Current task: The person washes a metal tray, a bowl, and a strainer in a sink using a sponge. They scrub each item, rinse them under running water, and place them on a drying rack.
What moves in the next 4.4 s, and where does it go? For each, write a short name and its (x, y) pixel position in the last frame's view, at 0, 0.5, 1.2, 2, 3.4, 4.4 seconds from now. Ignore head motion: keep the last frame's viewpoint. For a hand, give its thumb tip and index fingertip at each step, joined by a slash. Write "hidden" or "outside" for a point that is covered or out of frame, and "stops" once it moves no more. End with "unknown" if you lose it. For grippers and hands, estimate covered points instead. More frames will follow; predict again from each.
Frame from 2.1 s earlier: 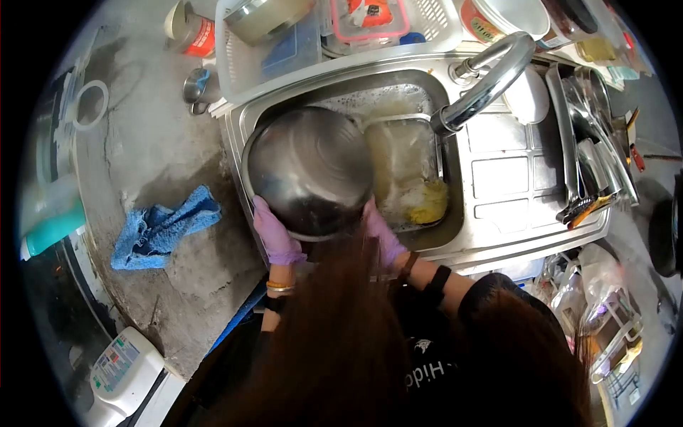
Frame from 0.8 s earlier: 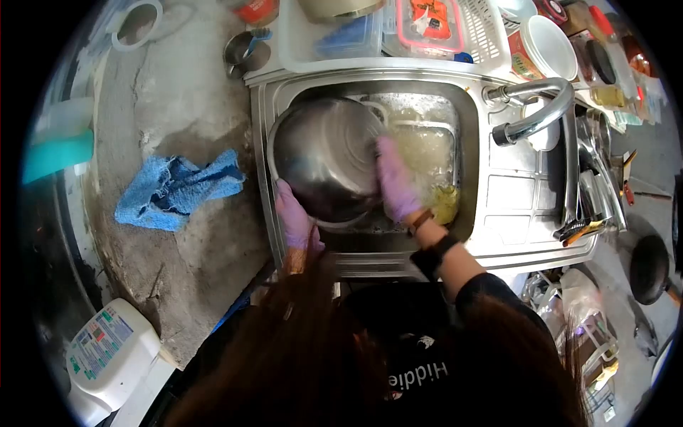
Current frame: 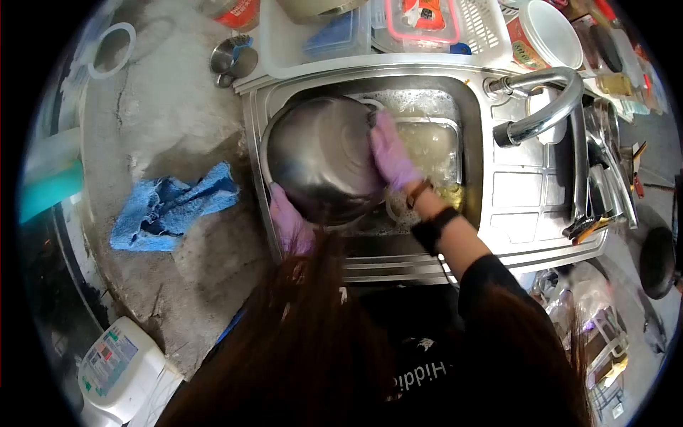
large stainless steel bowl: (324, 160) (336, 159) (342, 169) (340, 190) (339, 211) (326, 177)
steel wool scrubber: (374, 118) (406, 154) (376, 145) (312, 131) (349, 137) (288, 219)
left hand: (272, 180)/(289, 177) (279, 178)/(297, 174) (309, 180)/(313, 173) (312, 191)/(316, 180) (293, 214)/(303, 215) (286, 208)/(291, 203)
right hand: (374, 130)/(379, 111) (411, 153)/(405, 143) (336, 180)/(310, 166) (339, 159)/(312, 135) (365, 142)/(354, 132) (316, 240)/(297, 229)

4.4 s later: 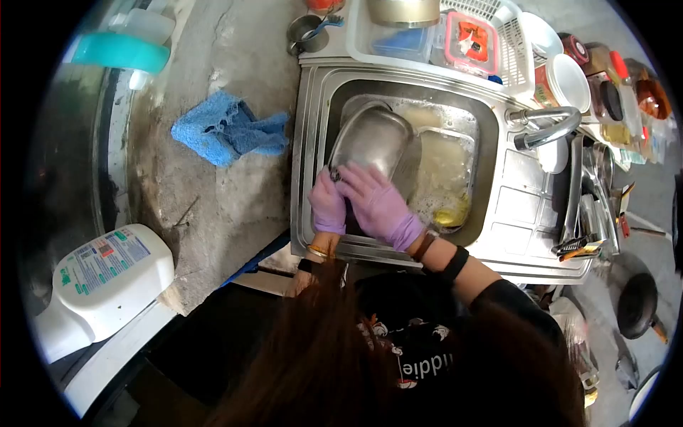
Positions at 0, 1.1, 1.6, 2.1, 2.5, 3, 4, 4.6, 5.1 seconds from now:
large stainless steel bowl: (370, 152) (380, 169) (390, 169) (398, 174) (391, 168) (378, 179) (388, 177) (383, 180) (380, 172)
steel wool scrubber: (336, 174) hidden hidden hidden (358, 173) (434, 174) (418, 133) (407, 136) (402, 128)
left hand: (330, 169)/(332, 168) (335, 165)/(334, 172) (361, 146)/(358, 157) (359, 154)/(359, 164) (342, 169)/(347, 178) (315, 198)/(317, 203) (351, 167)/(350, 181) (345, 182)/(346, 192) (332, 186)/(335, 189)
right hand: (356, 198)/(343, 184) (450, 157)/(445, 155) (394, 157)/(384, 143) (390, 175)/(381, 154) (374, 200)/(360, 186) (434, 163)/(432, 162) (419, 151)/(412, 140) (407, 158)/(398, 149) (409, 169)/(405, 155)

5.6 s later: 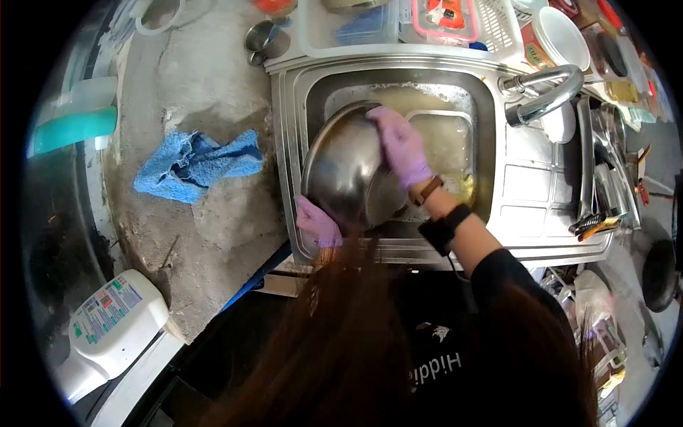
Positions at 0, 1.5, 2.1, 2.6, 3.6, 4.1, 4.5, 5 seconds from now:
large stainless steel bowl: (352, 167) (367, 179) (367, 167) (350, 159) (395, 221) (430, 181) (423, 200) (463, 198)
steel wool scrubber: (372, 113) hidden hidden (422, 154) hidden hidden hidden hidden
left hand: (299, 192)/(309, 193) (316, 178)/(323, 189) (315, 206)/(301, 207) (307, 172)/(317, 173) (386, 296)/(382, 295) (374, 213)/(362, 197) (352, 216)/(354, 218) (387, 203)/(389, 202)
right hand: (382, 120)/(371, 111) (389, 148)/(380, 135) (356, 197)/(341, 186) (430, 145)/(423, 145) (503, 164)/(463, 164) (502, 198)/(499, 196) (539, 89)/(533, 79) (540, 109)/(532, 101)

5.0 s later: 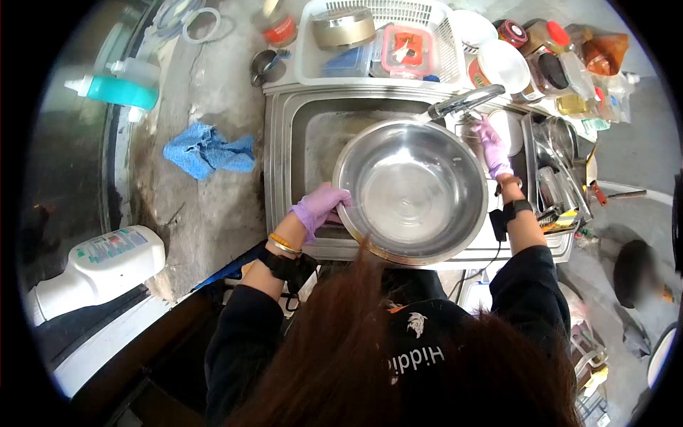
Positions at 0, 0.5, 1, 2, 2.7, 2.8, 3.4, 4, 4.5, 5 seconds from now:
large stainless steel bowl: (410, 192) (400, 202) (399, 216) (364, 217) (340, 191) (342, 196) (342, 196) (394, 184) (363, 226) (353, 222)
steel wool scrubber: hidden hidden hidden hidden hidden hidden hidden hidden (324, 173) (339, 130)
left hand: (350, 195)/(352, 196) (347, 198)/(349, 197) (343, 217)/(346, 217) (304, 227)/(302, 229) (299, 229)/(296, 230) (299, 237)/(296, 238) (298, 233)/(298, 234) (347, 201)/(343, 189) (324, 188)/(321, 181) (303, 206)/(300, 180)
right hand: (483, 126)/(477, 121) (396, 159)/(386, 127) (399, 145)/(400, 141) (476, 130)/(484, 110) (456, 139)/(454, 137) (406, 176)/(404, 170) (410, 174)/(411, 170) (352, 158)/(343, 134) (330, 177)/(307, 165) (331, 128)/(331, 121)

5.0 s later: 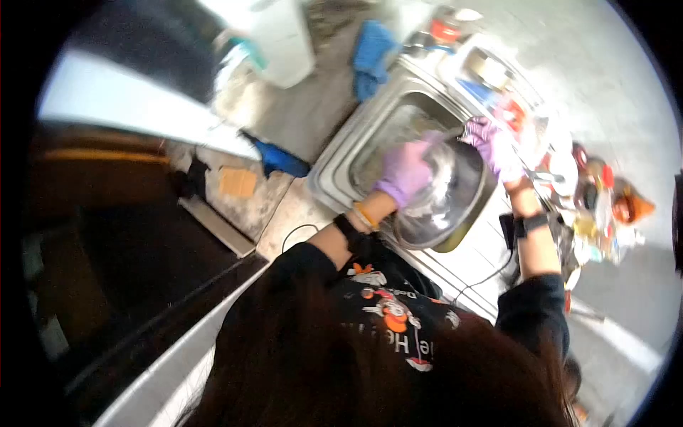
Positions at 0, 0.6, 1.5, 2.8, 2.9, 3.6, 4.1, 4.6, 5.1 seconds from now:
large stainless steel bowl: (440, 194) (449, 179) (460, 119) (464, 136) (456, 130) (491, 155) (481, 127) (467, 131) (489, 159)
steel wool scrubber: (471, 130) (469, 131) (496, 132) (511, 139) (499, 144) (527, 139) (544, 146) (526, 177) (549, 169)
left hand: (425, 155)/(436, 137) (425, 154)/(449, 127) (448, 113)/(482, 102) (432, 113)/(466, 86) (418, 107)/(441, 73) (474, 100)/(492, 88) (430, 73)/(428, 62) (408, 97)/(403, 82) (482, 93)/(488, 88)
right hand: (469, 125)/(467, 120) (470, 134)/(470, 121) (502, 131)/(499, 120) (506, 132)/(511, 142) (497, 138)/(496, 147) (531, 140)/(538, 135) (539, 140)/(547, 147) (525, 167)/(521, 172) (544, 168)/(555, 174)

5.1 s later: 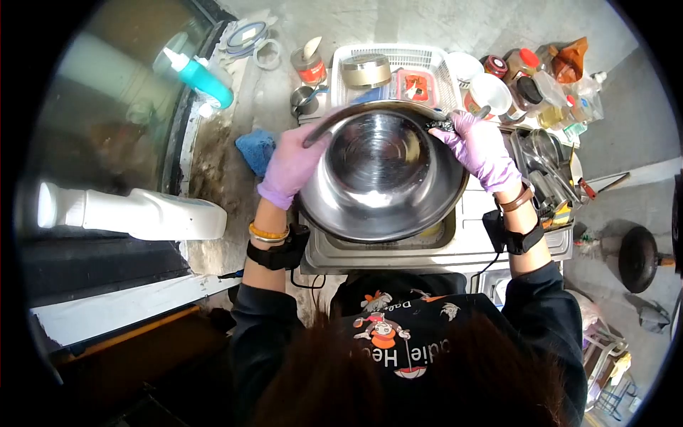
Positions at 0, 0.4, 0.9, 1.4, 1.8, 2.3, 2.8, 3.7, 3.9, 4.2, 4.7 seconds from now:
large stainless steel bowl: (381, 171) (389, 172) (404, 195) (415, 197) (419, 193) (402, 183) (399, 175) (386, 178) (369, 133) (412, 69) (422, 69)
steel wool scrubber: (442, 126) (432, 133) (394, 177) (428, 170) (432, 160) (471, 139) (449, 158) (445, 169) (435, 198) (461, 205) (468, 215)
left hand: (332, 132)/(337, 119) (343, 157)/(374, 126) (374, 174)/(406, 148) (363, 183)/(403, 155) (359, 185)/(396, 150) (333, 178)/(334, 150) (358, 140)/(390, 120) (332, 148)/(335, 124) (305, 147)/(297, 126) (367, 93)/(354, 88) (392, 95)/(386, 92)
right hand: (434, 130)/(453, 123) (438, 131)/(434, 117) (413, 171)/(422, 153) (437, 177)/(445, 154) (436, 174)/(451, 152) (470, 138)/(472, 144) (447, 160)/(452, 145) (440, 169)/(444, 159) (438, 194)/(433, 200) (456, 199)/(455, 205) (465, 210)/(468, 213)

